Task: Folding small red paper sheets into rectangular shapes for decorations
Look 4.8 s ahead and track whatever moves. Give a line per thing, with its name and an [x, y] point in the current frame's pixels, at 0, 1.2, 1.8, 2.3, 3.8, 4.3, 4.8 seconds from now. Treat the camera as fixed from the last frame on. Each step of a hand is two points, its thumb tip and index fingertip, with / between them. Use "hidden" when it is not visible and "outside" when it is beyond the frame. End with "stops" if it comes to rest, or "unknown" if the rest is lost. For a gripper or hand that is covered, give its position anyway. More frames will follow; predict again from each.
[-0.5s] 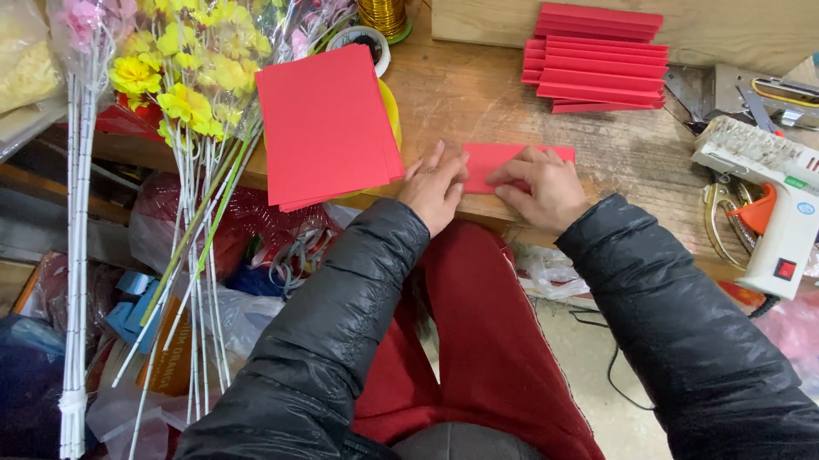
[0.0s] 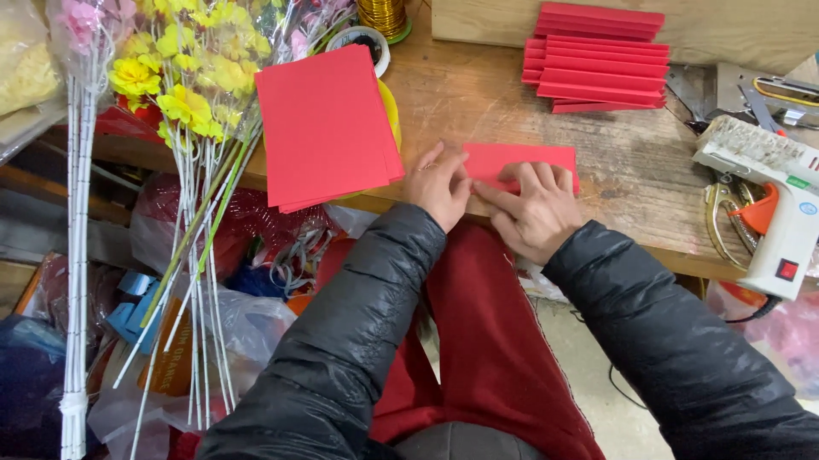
small folded red paper sheet: [517, 167] [513, 169] [518, 168] [518, 168] [533, 187] [503, 174] [510, 181]
left hand: [468, 182]/[468, 159] [467, 182]/[462, 178] [514, 187]/[505, 169] [483, 236]/[468, 181] [502, 192]/[515, 181] [489, 195]/[502, 180] [493, 195]/[490, 184]
right hand: [493, 209]/[478, 189] [530, 211]/[535, 171] [566, 216]/[569, 181] [567, 217]/[571, 181] [560, 207]/[559, 194] [534, 198]/[532, 186] [531, 185]/[533, 178]

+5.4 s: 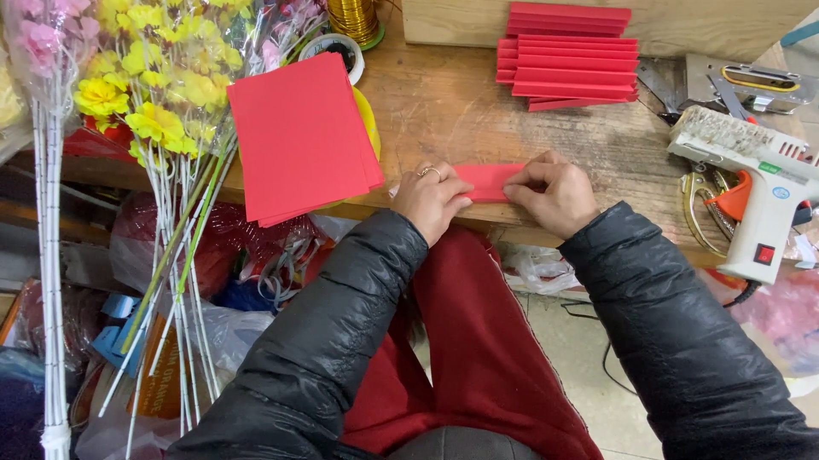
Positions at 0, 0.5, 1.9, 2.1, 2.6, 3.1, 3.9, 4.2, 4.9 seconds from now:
small folded red paper sheet: [489, 183] [490, 182] [453, 186] [451, 185] [455, 184] [476, 180] [489, 192] stops
left hand: [471, 200]/[469, 192] [472, 201]/[471, 196] [423, 184]/[447, 155] [429, 188]/[446, 159] [447, 189]/[450, 173] [447, 194]/[447, 183] [467, 186]/[447, 141] [425, 192]/[417, 153] [448, 217]/[443, 191]
right hand: [510, 189]/[509, 180] [509, 194]/[508, 185] [462, 194]/[464, 188] [462, 194]/[463, 189] [462, 194]/[466, 190] [471, 195]/[487, 191] [528, 190]/[545, 188] [533, 190]/[547, 188] [530, 244]/[519, 247]

